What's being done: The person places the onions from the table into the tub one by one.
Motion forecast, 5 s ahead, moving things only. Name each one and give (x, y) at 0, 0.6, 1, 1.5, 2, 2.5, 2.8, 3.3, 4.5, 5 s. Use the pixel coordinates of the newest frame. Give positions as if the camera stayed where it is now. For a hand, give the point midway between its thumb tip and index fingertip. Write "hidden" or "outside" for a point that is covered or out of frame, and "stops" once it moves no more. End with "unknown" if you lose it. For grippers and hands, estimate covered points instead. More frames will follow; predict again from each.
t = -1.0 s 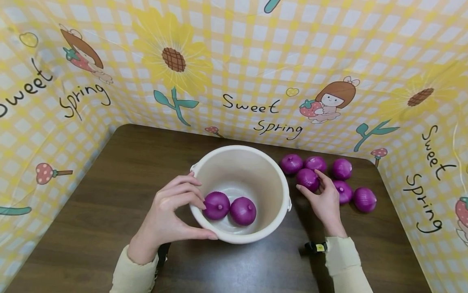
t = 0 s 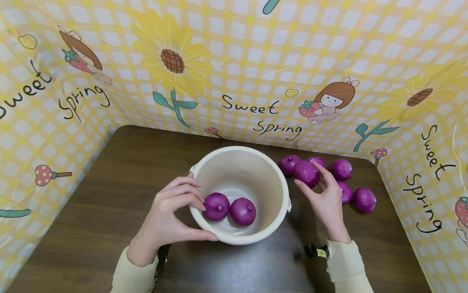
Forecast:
purple onion: (306, 173) (305, 170) (303, 169) (299, 168) (294, 168) (288, 168) (283, 170) (273, 170) (255, 169) (251, 168)
right hand: (297, 170) (295, 168) (294, 167) (291, 167) (287, 167) (280, 168) (275, 169) (266, 169) (246, 167) (244, 166)

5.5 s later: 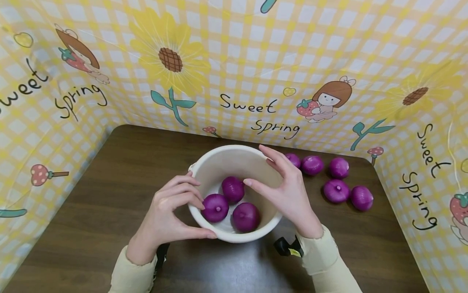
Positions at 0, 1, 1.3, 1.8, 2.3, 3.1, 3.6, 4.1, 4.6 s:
right hand: (245, 164) (255, 164) (263, 163) (280, 163) (292, 163) (322, 160) (336, 159) (341, 161) (340, 169)

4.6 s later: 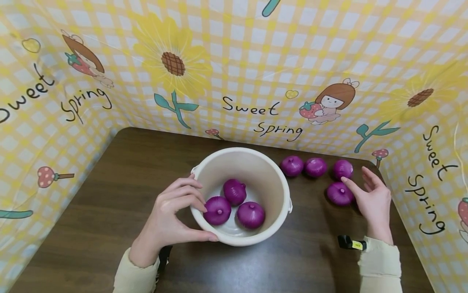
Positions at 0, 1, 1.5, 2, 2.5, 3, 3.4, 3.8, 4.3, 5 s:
purple onion: (340, 194) (340, 193) (334, 193) (334, 194) (332, 193) (332, 194) (332, 189) (330, 186) (324, 183) (320, 178)
right hand: (344, 171) (336, 183) (329, 184) (330, 183) (326, 183) (327, 182) (327, 179) (324, 177) (318, 174) (313, 171)

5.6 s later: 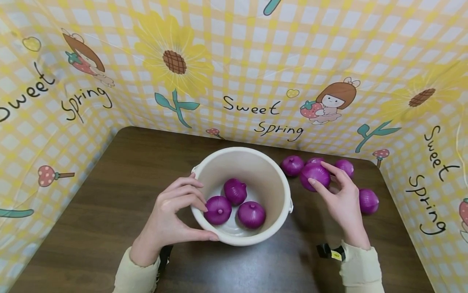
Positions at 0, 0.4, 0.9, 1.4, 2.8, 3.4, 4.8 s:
purple onion: (315, 177) (312, 176) (311, 172) (307, 172) (262, 197) (249, 209) (229, 223)
right hand: (307, 170) (304, 170) (304, 168) (299, 170) (252, 197) (237, 211) (239, 207)

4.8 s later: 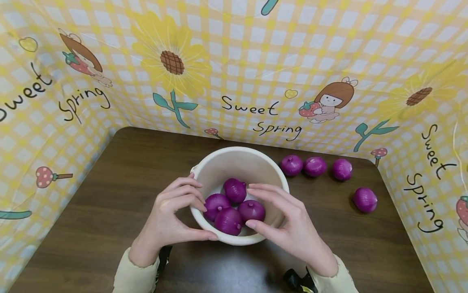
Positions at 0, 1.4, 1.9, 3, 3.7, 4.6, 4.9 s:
right hand: (239, 205) (264, 194) (277, 191) (305, 181) (329, 176) (361, 167) (371, 166)

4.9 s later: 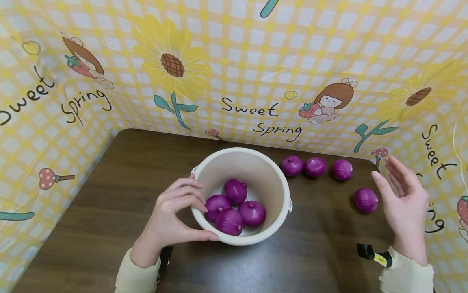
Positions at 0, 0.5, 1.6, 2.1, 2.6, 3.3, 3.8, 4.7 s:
purple onion: (366, 200) (366, 200) (366, 200) (365, 200) (366, 200) (366, 200) (365, 198) (359, 188)
right hand: (371, 165) (375, 172) (366, 190) (363, 195) (361, 197) (361, 197) (360, 194) (354, 186)

